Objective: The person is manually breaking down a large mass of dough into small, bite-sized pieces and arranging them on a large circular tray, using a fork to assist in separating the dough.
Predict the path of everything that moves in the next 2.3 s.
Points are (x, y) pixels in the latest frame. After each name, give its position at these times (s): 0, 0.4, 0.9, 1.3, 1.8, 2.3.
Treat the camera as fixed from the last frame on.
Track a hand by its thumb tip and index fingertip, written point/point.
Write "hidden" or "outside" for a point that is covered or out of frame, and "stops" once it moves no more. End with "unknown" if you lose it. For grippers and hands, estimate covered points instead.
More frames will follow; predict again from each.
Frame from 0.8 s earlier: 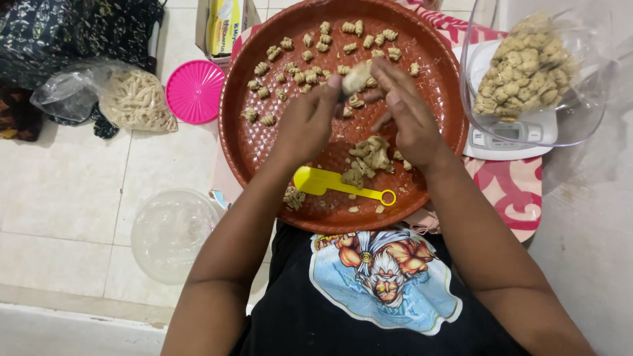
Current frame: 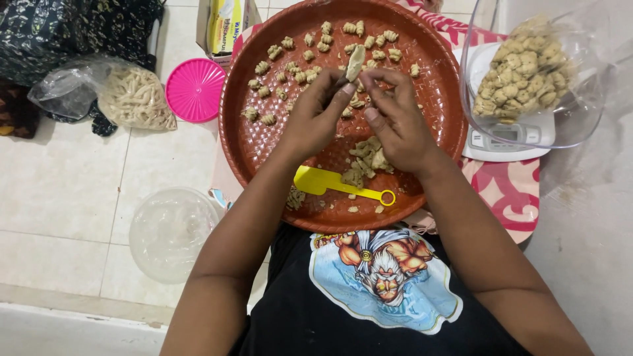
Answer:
small flattened piece of dough: (355, 63) (358, 68) (356, 72) (367, 83) (385, 119) (390, 122)
left hand: (352, 90)/(354, 92) (359, 98)/(360, 80) (364, 101)/(368, 86) (360, 99)/(364, 110) (382, 120)/(375, 143) (377, 122)/(377, 143)
right hand: (368, 109)/(364, 73) (370, 111)/(357, 90) (373, 109)/(359, 93) (392, 97)/(382, 107) (394, 97)/(395, 134) (402, 95)/(398, 137)

